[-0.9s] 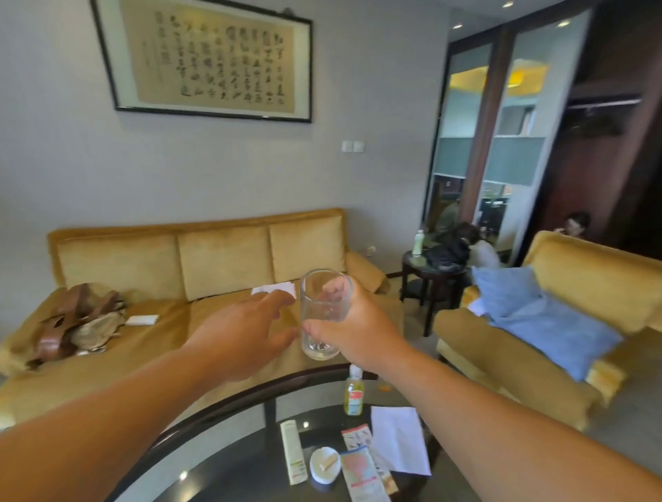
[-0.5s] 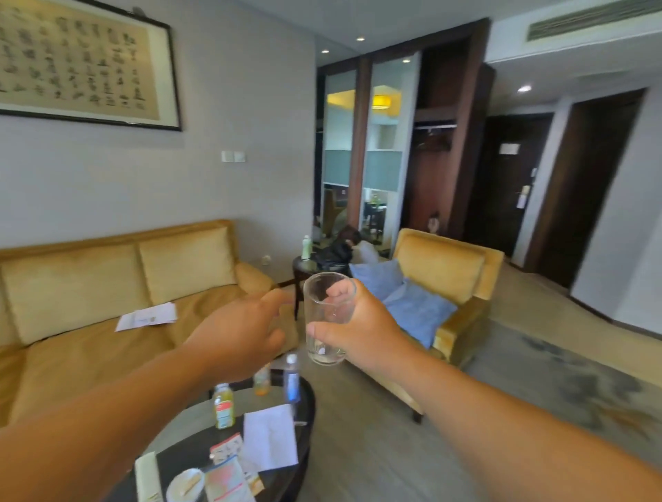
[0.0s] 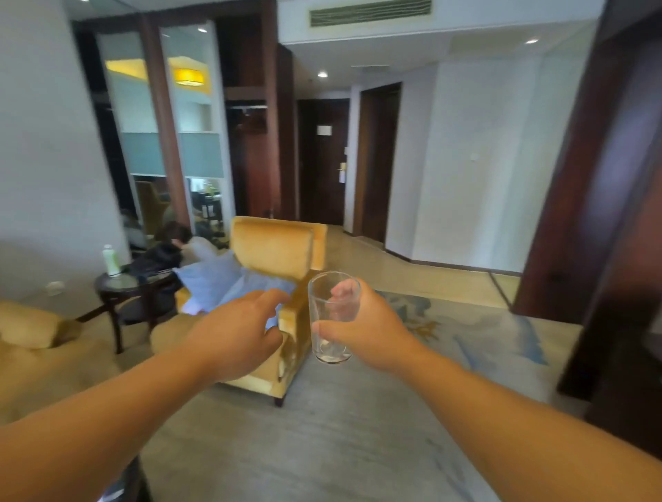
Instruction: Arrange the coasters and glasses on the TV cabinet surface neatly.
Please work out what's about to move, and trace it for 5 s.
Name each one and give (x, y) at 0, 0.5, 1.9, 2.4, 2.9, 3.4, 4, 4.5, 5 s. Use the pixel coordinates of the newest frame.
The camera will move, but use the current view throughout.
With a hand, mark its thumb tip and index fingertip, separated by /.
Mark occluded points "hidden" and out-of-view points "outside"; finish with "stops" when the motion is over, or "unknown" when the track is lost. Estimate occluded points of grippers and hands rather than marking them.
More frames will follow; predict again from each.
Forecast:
clear drinking glass: (334, 317) (459, 278) outside outside outside outside outside outside outside
left hand: (278, 319)/(291, 289) (418, 279)/(432, 260) outside outside outside outside outside outside outside
right hand: (313, 328)/(331, 297) (439, 279)/(461, 263) outside outside outside outside outside outside outside

